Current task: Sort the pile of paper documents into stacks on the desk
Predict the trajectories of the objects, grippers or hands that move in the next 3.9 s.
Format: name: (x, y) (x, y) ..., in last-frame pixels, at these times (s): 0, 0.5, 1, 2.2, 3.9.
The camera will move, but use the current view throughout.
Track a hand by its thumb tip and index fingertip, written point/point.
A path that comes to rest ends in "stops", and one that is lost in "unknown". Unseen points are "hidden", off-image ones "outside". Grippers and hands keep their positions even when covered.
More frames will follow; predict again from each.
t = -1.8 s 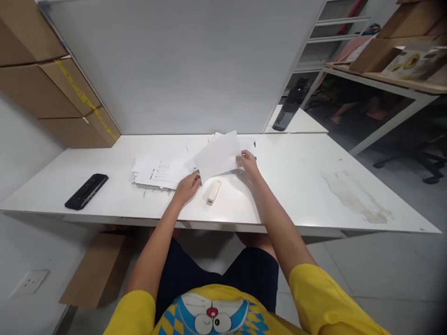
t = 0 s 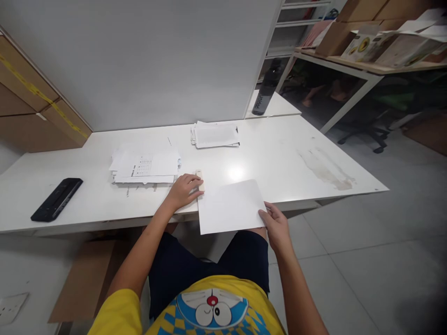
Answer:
blank white paper sheets: (231, 207) (233, 204) (233, 143) (217, 136) (217, 136)
paper sheets with bold heading and diagram: (145, 166) (145, 166) (145, 166) (168, 171) hidden
left hand: (203, 192)/(204, 185) (203, 194)/(206, 186) (205, 196)/(210, 188) (173, 174)/(186, 165) (154, 160)/(142, 153)
right hand: (258, 209)/(259, 203) (259, 204)/(260, 197) (249, 147)/(247, 143) (205, 161)/(201, 171) unknown

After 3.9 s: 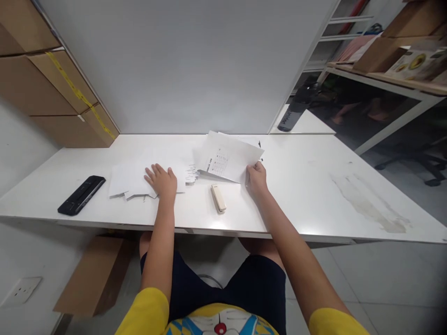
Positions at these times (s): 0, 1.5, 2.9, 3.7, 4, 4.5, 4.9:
paper sheets with bold heading and diagram: hidden (221, 164) (253, 216) (238, 148) stops
blank white paper sheets: (147, 179) (159, 177) (159, 177) (159, 177) (159, 177) (153, 178) (152, 180)
left hand: (174, 166)/(164, 158) (198, 174)/(202, 178) (225, 201)/(229, 195) (229, 209)/(226, 184) (231, 208)/(225, 181) (175, 182)/(173, 171) (167, 186)/(172, 180)

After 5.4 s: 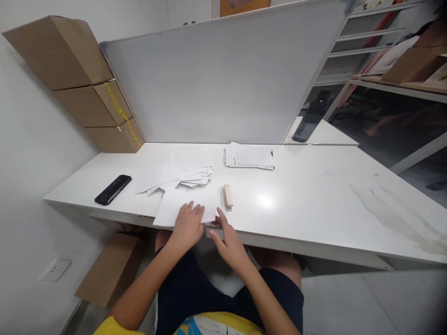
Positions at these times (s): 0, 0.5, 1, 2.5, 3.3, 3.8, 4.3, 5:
blank white paper sheets: (184, 207) (187, 208) (189, 207) (197, 225) (227, 209) (246, 204) (238, 230) (261, 218)
left hand: (202, 227)/(207, 210) (181, 177)/(184, 169) (179, 174)/(178, 170) (179, 247)/(184, 229) (202, 231)/(184, 206) (211, 216)/(211, 192) (206, 229)/(205, 221) (227, 231)/(230, 218)
right hand: (214, 229)/(215, 210) (216, 232)/(223, 211) (209, 238)/(205, 222) (221, 238)/(213, 220) (260, 220)/(258, 214) (267, 215)/(271, 211) (272, 239)/(269, 232) (290, 223)/(290, 212)

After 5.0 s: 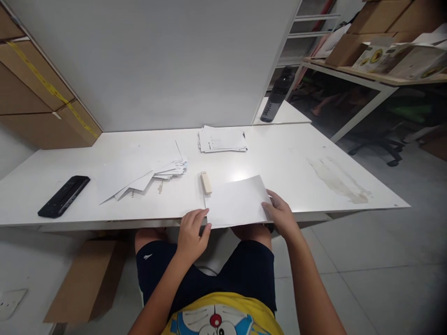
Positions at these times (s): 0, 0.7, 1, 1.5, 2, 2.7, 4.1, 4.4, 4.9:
blank white paper sheets: (237, 202) (229, 166) (226, 155) (223, 140) stops
paper sheets with printed table: hidden hidden hidden hidden hidden (133, 181) (200, 225) (207, 225) (220, 218)
left hand: (207, 221)/(209, 208) (215, 196)/(209, 176) (214, 196)/(206, 176) (212, 196)/(206, 176) (176, 181)/(168, 165) (154, 182)/(158, 177) (174, 234)/(178, 230) (181, 241)/(190, 244) (202, 240)/(205, 234)

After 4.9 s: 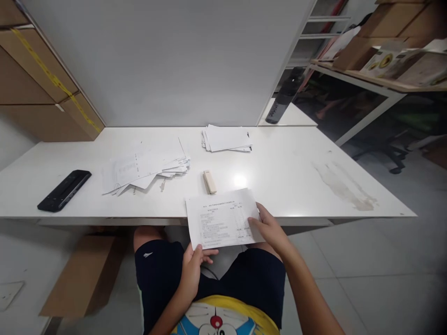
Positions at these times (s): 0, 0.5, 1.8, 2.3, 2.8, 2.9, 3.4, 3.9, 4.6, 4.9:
paper sheets with printed table: (223, 219) (238, 204) (248, 184) (239, 159) (233, 138) stops
paper sheets with faint print and stamps: hidden hidden hidden hidden hidden hidden (147, 168) (171, 179) (209, 156) (217, 150)
left hand: (204, 241)/(207, 234) (202, 234)/(190, 215) (210, 201)/(212, 182) (208, 205)/(210, 185) (203, 199)/(203, 181) (178, 187)/(175, 170) (135, 186)/(135, 177) (170, 195)/(181, 180) (197, 179)/(209, 163) (198, 173)/(181, 150)
right hand: (248, 216)/(246, 200) (264, 197)/(260, 180) (270, 177)/(274, 165) unknown

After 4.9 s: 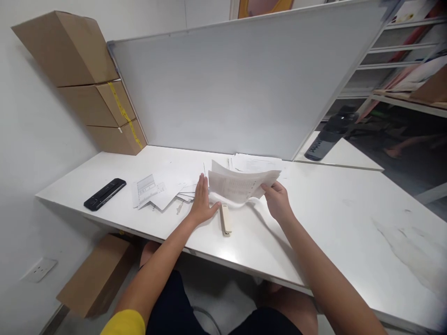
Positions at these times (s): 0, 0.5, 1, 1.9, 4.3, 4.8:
paper sheets with faint print and stamps: (242, 182) (235, 187) (250, 182) (263, 248) (257, 180) (257, 180)
paper form with gray box: (148, 189) (148, 189) (148, 189) (148, 189) (157, 198) (173, 238)
left hand: (219, 201)/(205, 176) (214, 196)/(214, 189) (208, 194)/(211, 192) (233, 220)/(242, 214) (175, 206)/(168, 193) (167, 266)/(182, 254)
right hand: (262, 184)/(261, 180) (259, 185)/(264, 183) (277, 187)/(278, 180) (292, 245)/(288, 235) (267, 218)/(265, 215) (235, 259)/(232, 263)

